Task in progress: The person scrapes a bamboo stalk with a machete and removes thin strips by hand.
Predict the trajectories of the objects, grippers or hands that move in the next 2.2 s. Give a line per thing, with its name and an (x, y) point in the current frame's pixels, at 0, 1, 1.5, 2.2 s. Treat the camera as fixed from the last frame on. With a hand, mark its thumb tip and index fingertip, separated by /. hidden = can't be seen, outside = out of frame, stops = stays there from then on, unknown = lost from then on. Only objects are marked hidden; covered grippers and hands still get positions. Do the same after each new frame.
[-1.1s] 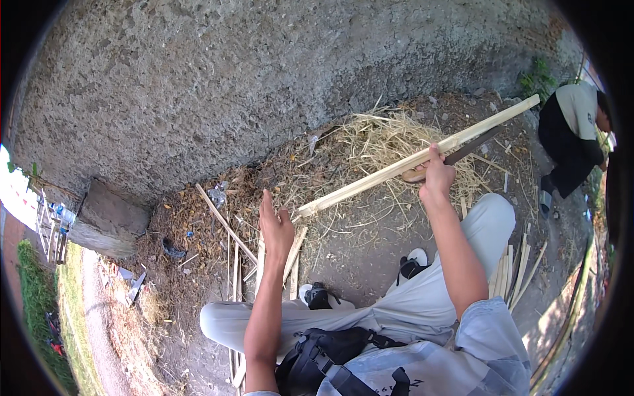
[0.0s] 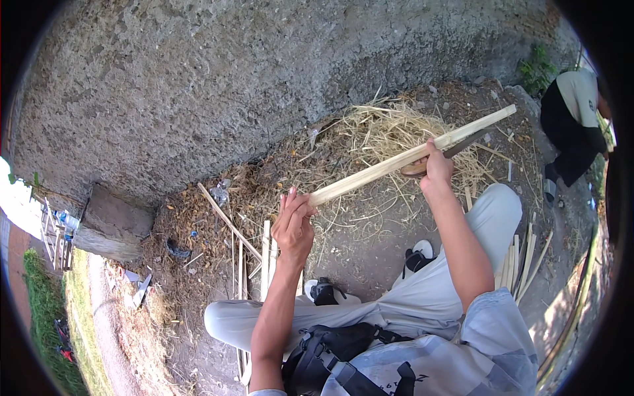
long pale bamboo strip: (412, 155) (392, 165) (391, 169) (398, 167)
left hand: (302, 203)/(308, 206) (293, 201)/(298, 206) (294, 201)/(296, 206) (292, 199)/(292, 203)
right hand: (430, 136)/(427, 141) (420, 143)/(422, 148) (419, 146)/(427, 158) (424, 147)/(432, 160)

